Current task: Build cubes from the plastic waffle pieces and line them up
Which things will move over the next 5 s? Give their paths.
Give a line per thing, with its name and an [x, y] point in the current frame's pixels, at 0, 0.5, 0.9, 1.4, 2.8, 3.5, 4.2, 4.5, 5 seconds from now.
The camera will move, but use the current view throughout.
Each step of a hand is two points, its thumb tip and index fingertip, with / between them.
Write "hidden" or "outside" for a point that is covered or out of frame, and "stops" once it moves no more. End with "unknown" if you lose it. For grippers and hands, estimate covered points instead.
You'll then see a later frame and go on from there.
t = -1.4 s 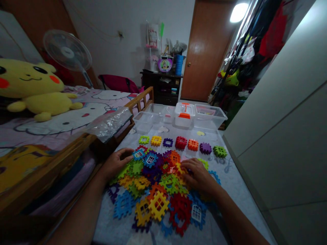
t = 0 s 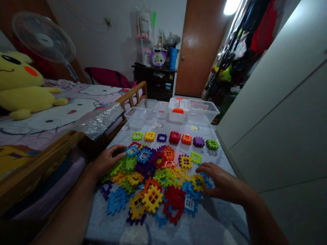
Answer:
yellow lattice waffle piece: [185, 161] [185, 161] [185, 161] [184, 161] [172, 168] [150, 135] stops
yellow waffle piece: [198, 182] [197, 173] [197, 173] [188, 161] [175, 168] [150, 134] stops
left hand: [130, 153]/[129, 150] [130, 153]/[129, 149] [130, 153]/[129, 149] [129, 153]/[129, 150] [170, 178]/[172, 161] [147, 139]/[148, 130] [148, 142]/[151, 128] [149, 142]/[152, 134] [150, 140]/[152, 127]
right hand: [204, 189]/[196, 176] [201, 170]/[195, 165] [199, 178]/[197, 171] [187, 167]/[186, 159] [174, 176]/[172, 158] [184, 163]/[182, 153] [185, 162]/[182, 154] [187, 160]/[185, 152] [201, 155]/[197, 149]

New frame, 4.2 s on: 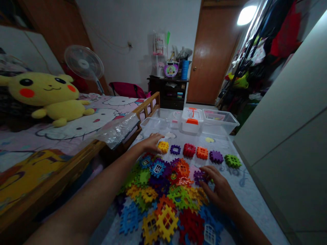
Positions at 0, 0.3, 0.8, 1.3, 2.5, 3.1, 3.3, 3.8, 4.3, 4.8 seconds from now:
purple lattice waffle piece: [199, 177] [199, 177] [199, 177] [200, 174] [233, 162] [218, 154] stops
lime green waffle piece: [215, 177] [215, 177] [215, 177] [215, 177] [215, 177] [215, 177] [215, 177] [215, 177] [210, 176] [205, 176]
left hand: [161, 154]/[164, 139] [163, 153]/[166, 145] [164, 152]/[166, 138] [142, 161]/[140, 154] [142, 162]/[142, 158] [143, 162]/[142, 158] [143, 162]/[143, 158] [144, 163]/[143, 159] [144, 163]/[143, 159] [143, 159]/[141, 153]
right hand: [202, 181]/[199, 170] [205, 179]/[201, 169] [221, 173]/[215, 166] [207, 179]/[202, 176] [229, 167]/[228, 156] [219, 160]/[216, 151] [219, 160]/[216, 151] [221, 168]/[217, 154] [209, 181]/[208, 170] [208, 184]/[203, 169]

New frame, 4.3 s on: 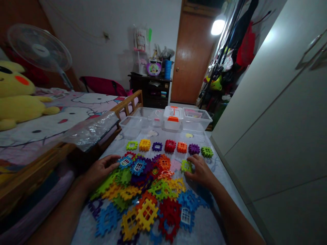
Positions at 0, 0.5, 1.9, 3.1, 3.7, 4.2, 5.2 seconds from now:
lime green waffle piece: [186, 166] [183, 167] [127, 144] [132, 144] stops
orange lattice waffle piece: [164, 163] [164, 163] [164, 163] [164, 163] [164, 163] [175, 165] hidden
left hand: [123, 163]/[123, 159] [121, 158]/[120, 153] [125, 151]/[128, 140] [147, 158]/[150, 154] [163, 168]/[166, 168] [144, 162]/[147, 158] [126, 161]/[127, 157]
right hand: [187, 171]/[186, 162] [186, 174]/[182, 161] [185, 166]/[182, 163] [185, 167]/[182, 165] [179, 171]/[176, 159] [182, 165]/[179, 165] [172, 170]/[170, 168]

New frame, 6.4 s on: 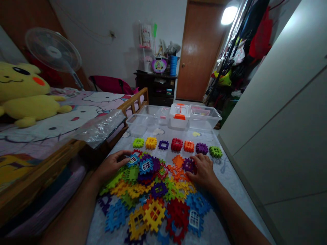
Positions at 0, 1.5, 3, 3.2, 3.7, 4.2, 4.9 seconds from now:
purple waffle piece: [189, 165] [202, 147] stops
solid orange waffle piece: [178, 161] [178, 161] [184, 161] [183, 169] [181, 170] [200, 163] [195, 164]
right hand: [189, 172]/[190, 158] [206, 151]/[205, 142] [191, 159]/[187, 160] [188, 163]/[184, 164] [181, 179]/[180, 164] [199, 166]/[199, 157] [194, 169]/[196, 162]

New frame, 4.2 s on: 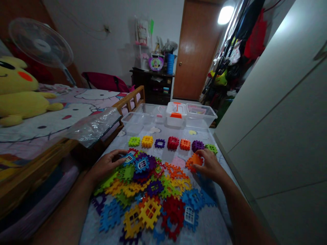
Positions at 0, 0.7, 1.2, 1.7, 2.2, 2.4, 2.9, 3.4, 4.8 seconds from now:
orange lattice waffle piece: [191, 165] [190, 164] [190, 165] [187, 144] [186, 143] [186, 144] hidden hidden hidden
solid orange waffle piece: [196, 161] [191, 162] [191, 163] [188, 142] stops
blue frame waffle piece: [204, 177] [204, 177] [204, 177] [204, 177] [204, 177] [204, 177] [202, 175] [195, 159] [192, 165]
right hand: [194, 164]/[195, 155] [190, 167]/[192, 160] [190, 168]/[193, 163] [187, 148]/[189, 141] [186, 147]/[186, 137] [194, 149]/[192, 140] [205, 177]/[202, 172] [198, 162]/[196, 161] [211, 187]/[208, 186]

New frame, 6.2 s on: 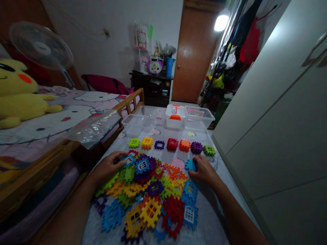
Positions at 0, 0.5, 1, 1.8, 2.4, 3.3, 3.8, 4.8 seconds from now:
blue frame waffle piece: [190, 167] [187, 165] [186, 165] [145, 147] [122, 144] [122, 145] [122, 145] [120, 146]
solid blue waffle piece: [191, 165] [187, 163] [186, 163] [145, 145] [122, 143] stops
blue lattice waffle piece: [190, 190] [190, 190] [190, 190] [190, 190] [190, 190] [190, 190] [190, 190] [192, 168]
left hand: [129, 160]/[130, 155] [132, 154]/[131, 147] [178, 169]/[182, 160] [143, 154]/[145, 142] [119, 152]/[122, 141] [116, 151]/[123, 145] [116, 151]/[126, 138] [138, 157]/[140, 153]
right hand: [191, 171]/[192, 164] [188, 171]/[188, 160] [188, 169]/[187, 160] [189, 167]/[190, 154] [189, 168]/[188, 160] [189, 170]/[187, 161] [190, 169]/[188, 164] [195, 167]/[197, 166]

